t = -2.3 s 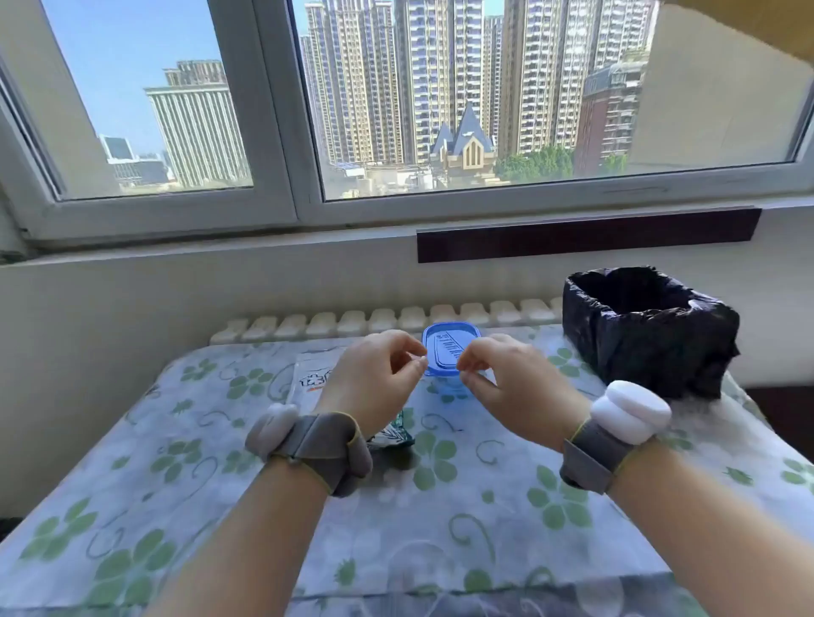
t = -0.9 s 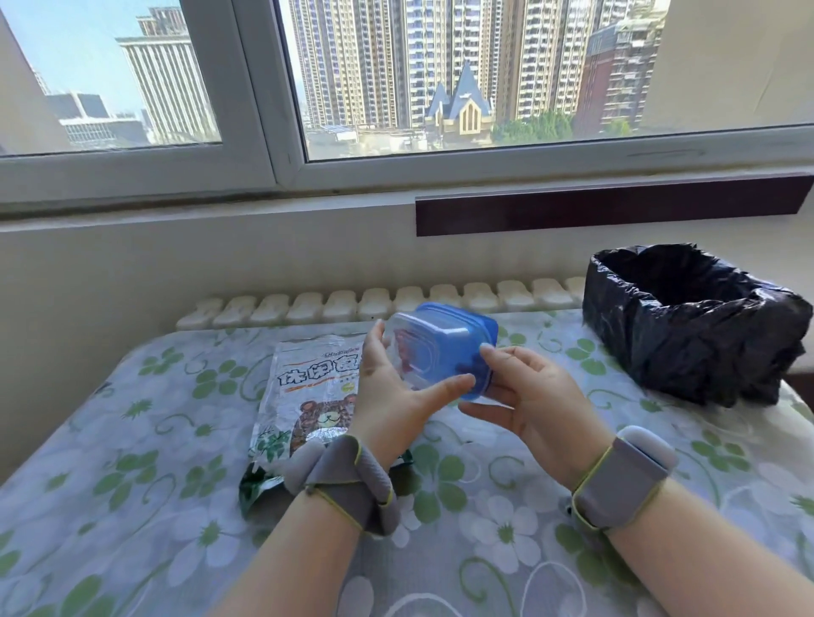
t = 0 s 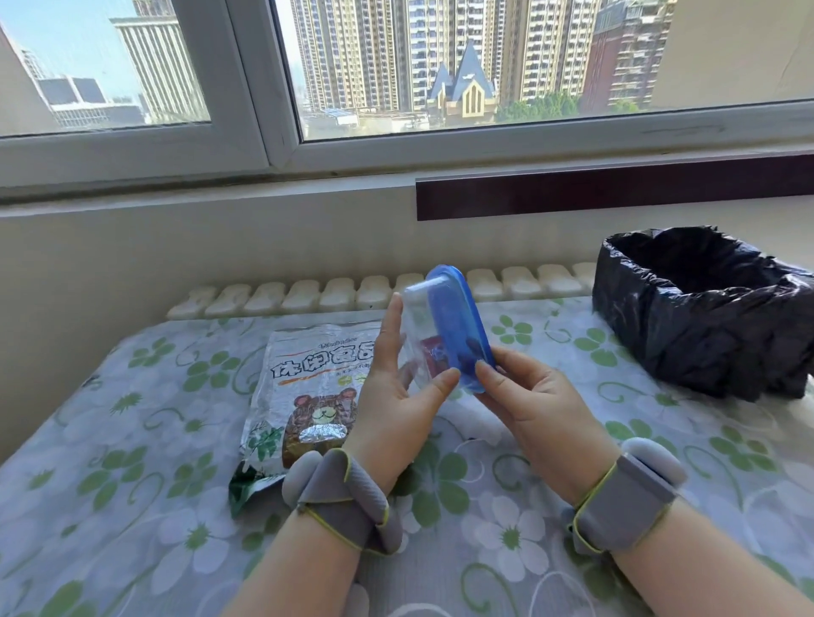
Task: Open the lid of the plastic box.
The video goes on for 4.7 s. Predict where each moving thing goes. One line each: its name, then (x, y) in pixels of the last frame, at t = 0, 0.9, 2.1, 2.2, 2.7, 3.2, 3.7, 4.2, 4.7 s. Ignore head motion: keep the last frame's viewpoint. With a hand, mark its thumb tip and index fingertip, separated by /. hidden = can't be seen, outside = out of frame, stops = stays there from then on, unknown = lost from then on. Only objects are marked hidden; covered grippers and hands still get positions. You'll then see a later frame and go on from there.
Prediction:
blue plastic lid: (460, 327) (462, 341) (468, 346) (467, 346) (472, 348) (479, 350) (488, 351) (499, 340) (506, 348)
clear plastic box: (432, 333) (435, 343) (439, 346) (438, 345) (442, 347) (443, 348) (438, 350) (429, 344) (421, 342)
left hand: (459, 371)/(407, 291) (451, 382)/(422, 315) (461, 372)/(423, 327) (457, 372)/(422, 328) (456, 377)/(423, 330) (457, 375)/(435, 332) (446, 369)/(456, 344) (427, 354)/(442, 341) (413, 346)/(429, 341)
right hand: (474, 366)/(461, 345) (476, 401)/(448, 364) (465, 403)/(449, 390) (465, 401)/(449, 388) (473, 401)/(466, 393) (478, 400)/(472, 393) (494, 391)/(473, 374) (521, 374)/(502, 363) (520, 371)/(548, 325)

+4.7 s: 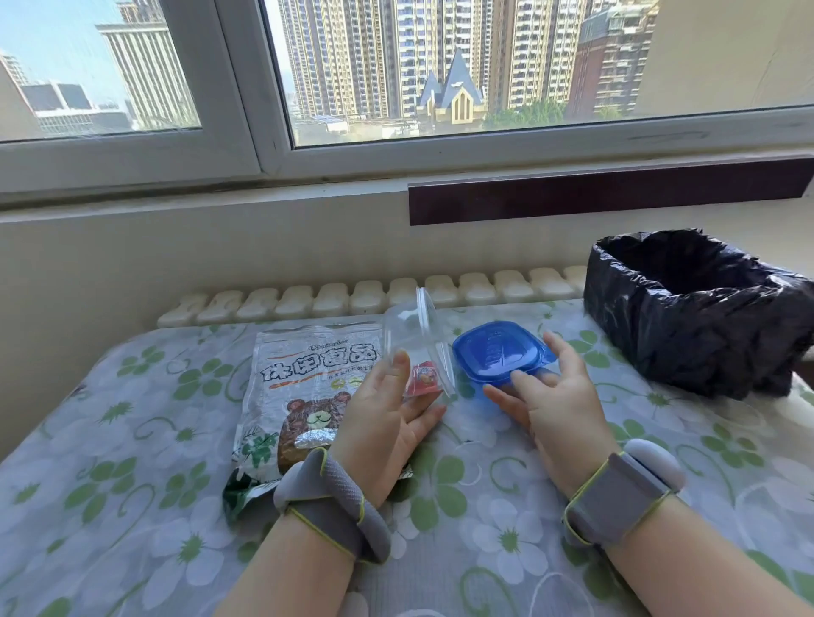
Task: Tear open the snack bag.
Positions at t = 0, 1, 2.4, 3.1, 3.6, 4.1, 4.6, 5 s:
clear plastic box: (417, 346) (420, 343) (427, 358) (409, 380) stops
white snack bag with bear print: (314, 405) (314, 405) (314, 405) (314, 405) (322, 395) (309, 398) (300, 370) (318, 327)
left hand: (410, 351)/(425, 345) (401, 349)/(422, 345) (423, 365)/(406, 331) (391, 362)/(378, 326) (300, 410)/(267, 386) (273, 411)/(265, 373) (262, 401)/(243, 351) (232, 374)/(222, 329)
right hand: (515, 374)/(542, 329) (464, 374)/(477, 345) (448, 396)/(453, 349) (411, 404)/(407, 371) (332, 467)/(360, 412) (338, 470)/(344, 441) (348, 451)/(353, 408) (363, 416)/(377, 372)

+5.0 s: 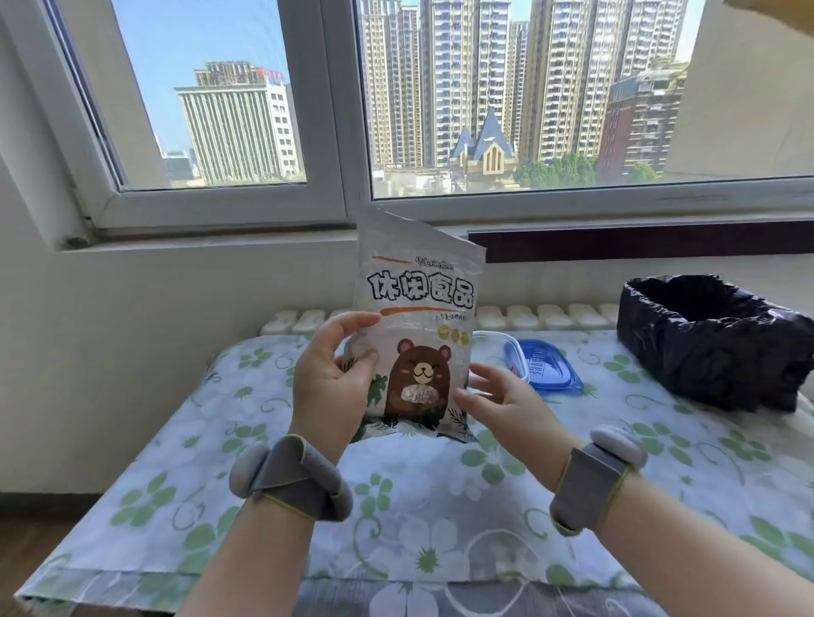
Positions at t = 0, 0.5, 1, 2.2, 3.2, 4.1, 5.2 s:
white snack bag with bear print: (415, 331) (461, 358) (465, 360) (490, 340) (480, 406) (492, 383) (486, 371)
left hand: (374, 351)/(381, 317) (397, 349)/(392, 314) (502, 384)/(445, 318) (521, 316)/(512, 323) (526, 373)/(490, 389) (489, 357)/(498, 382) (476, 333)/(458, 368)
right hand: (452, 393)/(458, 366) (492, 380)/(472, 365) (473, 381)/(466, 375) (512, 314)/(480, 334) (510, 370)/(516, 376) (502, 361)/(501, 379) (518, 371)/(509, 332)

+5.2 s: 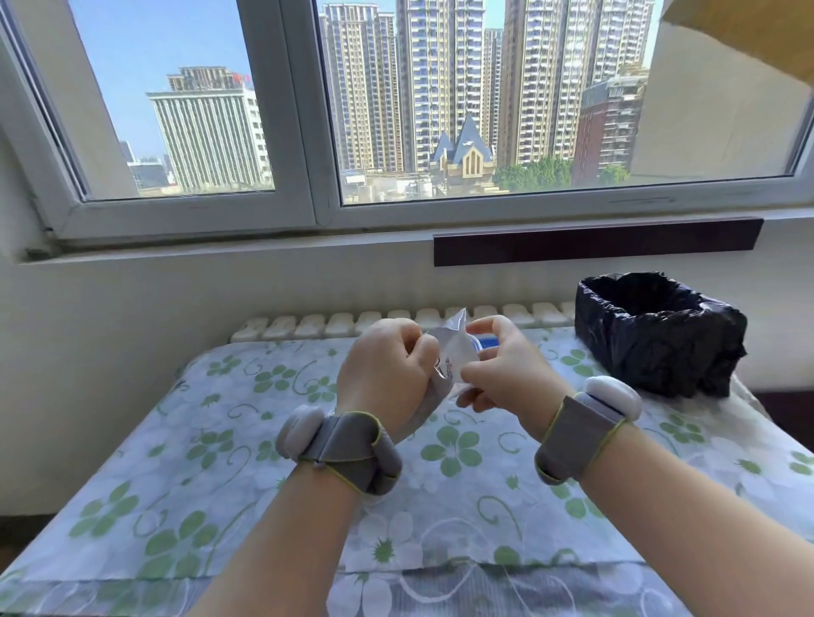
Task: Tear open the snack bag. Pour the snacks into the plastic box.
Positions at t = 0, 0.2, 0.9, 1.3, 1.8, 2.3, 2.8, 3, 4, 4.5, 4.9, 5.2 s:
clear plastic box: (458, 344) (458, 344) (458, 344) (458, 344) (458, 344) (458, 344) (458, 344) (458, 344) (458, 344) (472, 358) (465, 374) (460, 389)
white snack bag with bear print: (440, 369) (440, 372) (443, 377) (441, 374) (461, 396) (422, 392) (435, 359) (439, 343) (386, 323) (379, 323) (386, 316) (392, 309)
left hand: (425, 332)/(406, 366) (411, 325)/(403, 360) (414, 316)/(402, 355) (422, 318)/(410, 353) (463, 344)/(451, 369) (381, 370)/(358, 359) (365, 372)/(374, 397) (359, 377)/(377, 390) (347, 333)/(372, 325) (344, 327)/(363, 320) (350, 321)/(367, 310) (357, 313)/(367, 301)
right hand: (468, 368)/(462, 331) (476, 374)/(466, 336) (485, 371)/(471, 323) (463, 341)/(463, 331) (452, 305)/(440, 360) (443, 335)/(464, 359) (477, 297)/(484, 309) (498, 285)/(504, 300) (498, 317)/(492, 325) (457, 392)/(468, 386) (463, 408)/(477, 395) (457, 376)/(467, 358)

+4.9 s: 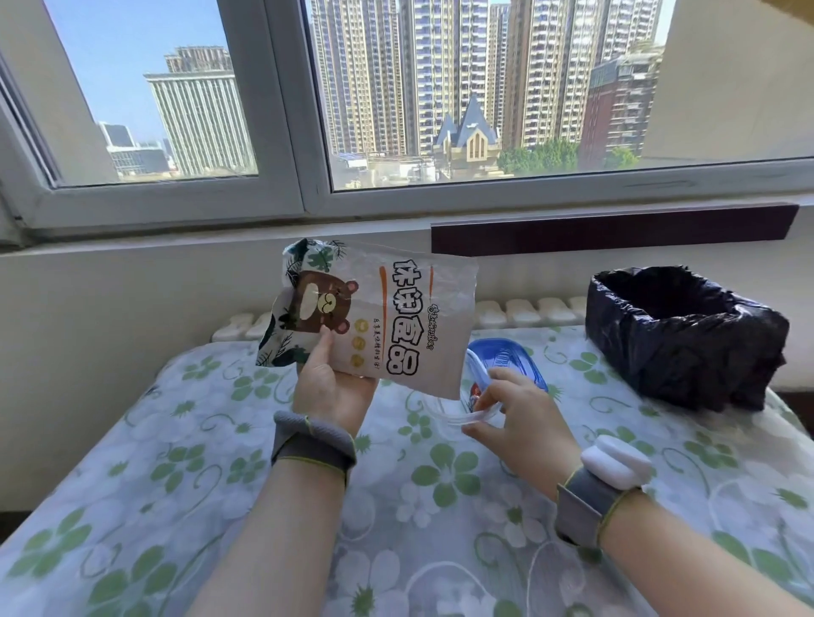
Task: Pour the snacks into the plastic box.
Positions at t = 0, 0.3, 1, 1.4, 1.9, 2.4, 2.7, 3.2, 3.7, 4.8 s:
clear plastic box: (460, 392) (455, 415) stops
white snack bag with bear print: (374, 318) (380, 310) (392, 318) (394, 321) (388, 308) (377, 310) (367, 312) (365, 314) (359, 312) (385, 306)
colorful wrapped snacks: hidden hidden hidden hidden (460, 410) (467, 393) (466, 393) (460, 404) (453, 411) (459, 416)
left hand: (333, 324)/(354, 311) (340, 316)/(353, 300) (380, 334)/(377, 320) (402, 363)/(394, 340) (401, 350)/(388, 328) (386, 347)/(373, 324) (382, 348)/(370, 328) (378, 348)/(367, 329) (373, 345)/(362, 327) (380, 333)/(376, 322)
right hand: (460, 424)/(476, 409) (453, 389)/(465, 367) (466, 387)/(464, 377) (467, 386)/(465, 380) (483, 392)/(470, 372) (477, 392)/(471, 369) (481, 396)/(475, 364) (468, 389)/(463, 386) (457, 383)/(451, 399) (462, 392)/(458, 382)

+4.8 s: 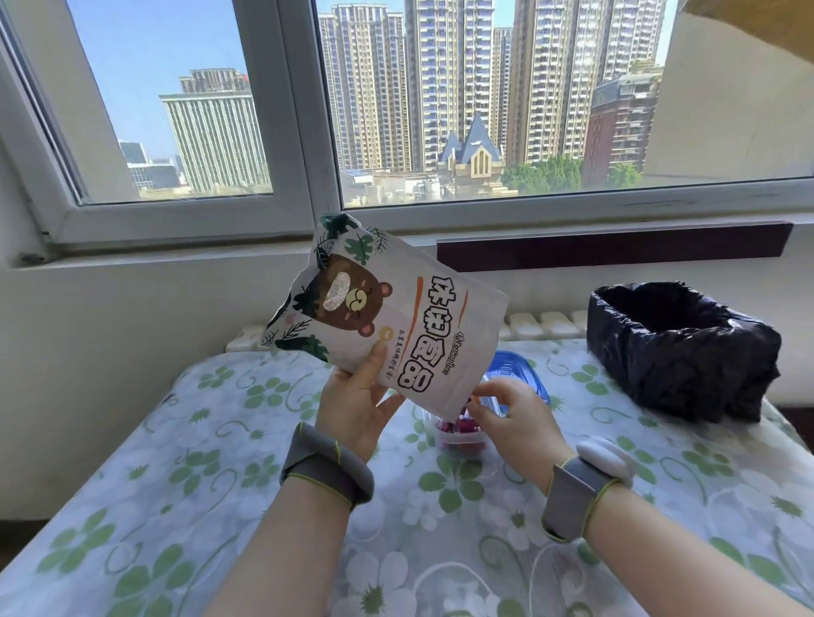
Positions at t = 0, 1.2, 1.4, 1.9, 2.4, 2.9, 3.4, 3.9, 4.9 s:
white snack bag with bear print: (394, 318) (387, 313) (386, 314) (395, 325) (403, 329) (397, 325) (394, 313) (386, 308) (376, 310)
left hand: (390, 343)/(386, 334) (382, 347)/(378, 338) (366, 333)/(376, 333) (340, 332)/(374, 332) (359, 333)/(379, 329) (384, 338)/(396, 341) (397, 348)/(407, 348) (402, 349)/(408, 345) (394, 354)/(396, 344)
right hand: (467, 401)/(463, 392) (472, 404)/(468, 378) (470, 402)/(467, 374) (466, 396)/(463, 385) (471, 401)/(478, 412) (468, 391)/(463, 386) (475, 400)/(457, 379) (467, 411)/(449, 379) (468, 410)/(455, 384)

